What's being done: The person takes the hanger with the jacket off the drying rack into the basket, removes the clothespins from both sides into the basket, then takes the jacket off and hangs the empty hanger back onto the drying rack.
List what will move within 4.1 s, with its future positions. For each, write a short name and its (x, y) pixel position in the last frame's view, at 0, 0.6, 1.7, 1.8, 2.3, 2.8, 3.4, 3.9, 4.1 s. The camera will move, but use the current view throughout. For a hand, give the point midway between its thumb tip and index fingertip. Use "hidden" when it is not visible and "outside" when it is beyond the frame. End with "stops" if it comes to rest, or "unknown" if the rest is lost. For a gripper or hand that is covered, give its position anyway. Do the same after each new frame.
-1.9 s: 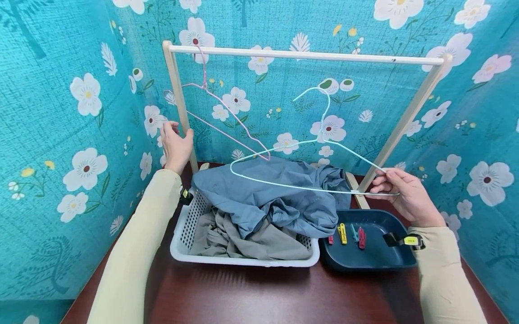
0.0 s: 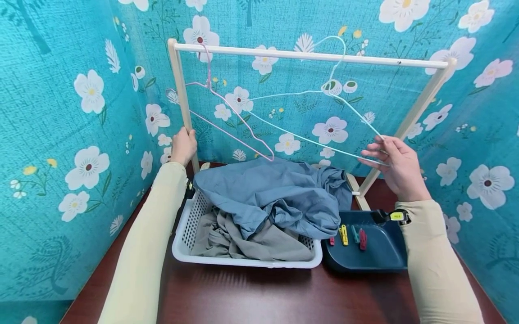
light blue wire hanger: (318, 115) (298, 121) (270, 120) stops
left hand: (197, 132) (197, 133) (196, 132) (197, 132) (196, 148) (205, 167) (220, 170) (246, 177) (246, 176)
right hand: (383, 139) (359, 139) (324, 142) (323, 142) (326, 152) (335, 168) (330, 192) (323, 196) (325, 195)

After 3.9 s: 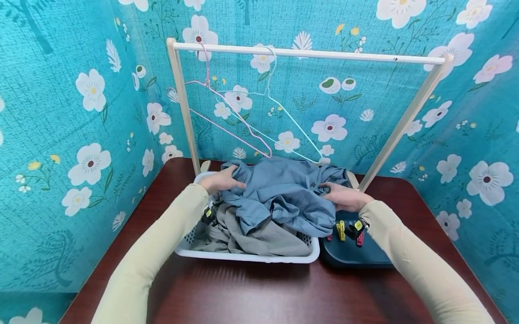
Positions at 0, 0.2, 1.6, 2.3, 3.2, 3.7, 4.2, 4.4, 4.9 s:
left hand: (245, 175) (245, 174) (235, 170) (253, 179) (264, 202) (265, 207) (236, 166) (234, 161) (253, 166)
right hand: (321, 193) (324, 192) (321, 182) (311, 170) (298, 182) (293, 184) (315, 180) (320, 172) (307, 166)

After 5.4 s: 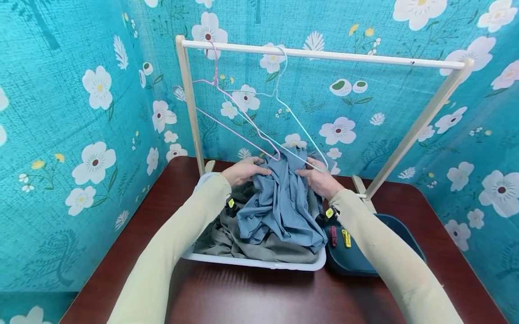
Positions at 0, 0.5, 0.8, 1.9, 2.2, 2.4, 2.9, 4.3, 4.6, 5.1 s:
blue-gray jacket: (281, 199) (279, 201) (278, 208) (279, 208) (279, 208) (279, 209) (277, 206) (271, 218) stops
left hand: (271, 166) (272, 166) (273, 206) (252, 162) (268, 167) (272, 167) (270, 159) (259, 203) (251, 176) (260, 169)
right hand: (301, 163) (303, 171) (295, 200) (328, 168) (312, 167) (310, 169) (305, 168) (285, 196) (298, 184) (299, 169)

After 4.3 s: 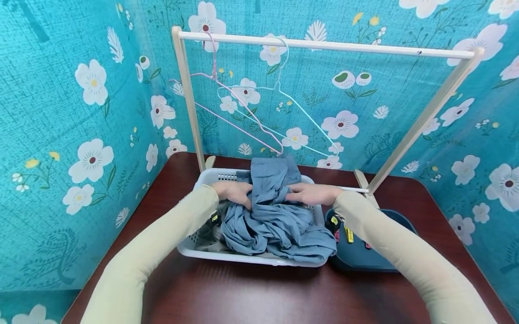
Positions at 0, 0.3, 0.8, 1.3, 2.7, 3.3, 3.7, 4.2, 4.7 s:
left hand: (260, 199) (252, 173) (261, 165) (267, 168) (266, 185) (273, 163) (280, 167) (273, 206) (268, 209)
right hand: (287, 193) (300, 180) (301, 164) (295, 168) (298, 186) (298, 165) (287, 174) (299, 217) (314, 230)

